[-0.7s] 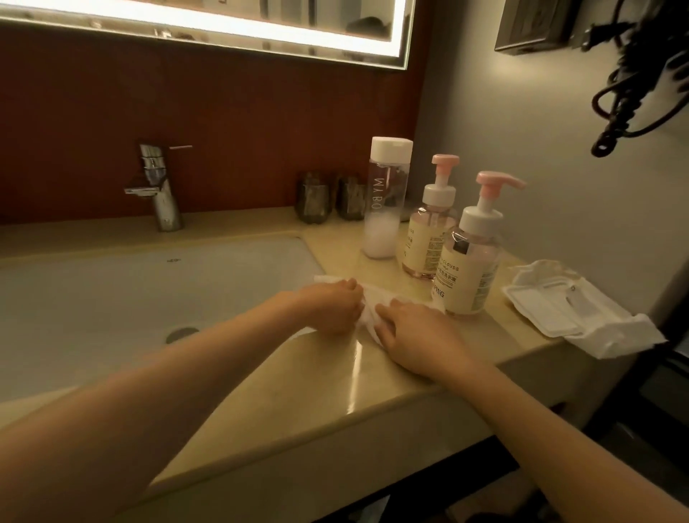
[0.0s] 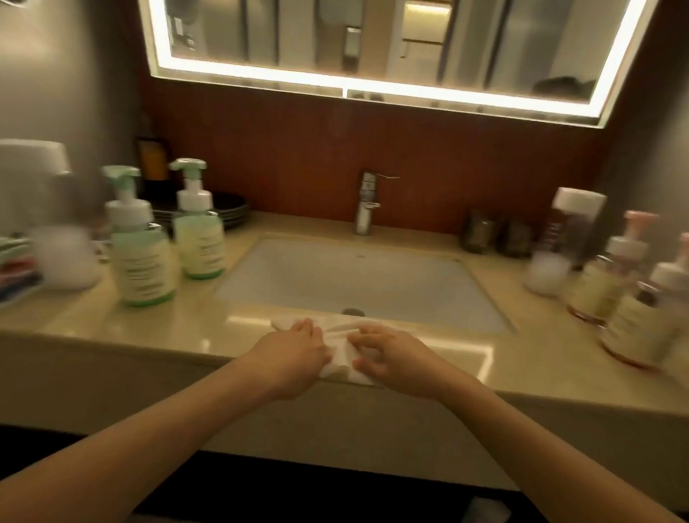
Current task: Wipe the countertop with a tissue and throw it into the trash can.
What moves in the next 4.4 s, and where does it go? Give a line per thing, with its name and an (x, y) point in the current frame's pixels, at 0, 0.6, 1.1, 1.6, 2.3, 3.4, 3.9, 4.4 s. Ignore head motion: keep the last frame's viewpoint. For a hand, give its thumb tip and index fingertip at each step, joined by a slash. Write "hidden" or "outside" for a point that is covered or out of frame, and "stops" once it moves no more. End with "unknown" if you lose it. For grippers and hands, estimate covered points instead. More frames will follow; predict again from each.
white tissue: (340, 347) (199, 306) (207, 292) (225, 268) (190, 298) (584, 390) (606, 399) outside
green pump bottle: (140, 253) (140, 253) (140, 253) (143, 242) (138, 237) hidden hidden hidden
green pump bottle: (198, 233) (198, 233) (198, 233) (192, 219) (184, 213) hidden hidden hidden
left hand: (315, 353)/(323, 347) (186, 316)/(185, 314) (212, 292)/(204, 292) (214, 273)/(220, 267) (187, 300)/(196, 297) (572, 402)/(567, 401) (574, 396)/(579, 397) outside
right hand: (351, 355)/(347, 338) (210, 307)/(204, 290) (213, 290)/(208, 275) (225, 266)/(219, 256) (196, 290)/(191, 282) (619, 404)/(596, 378) (666, 423)/(666, 423) outside

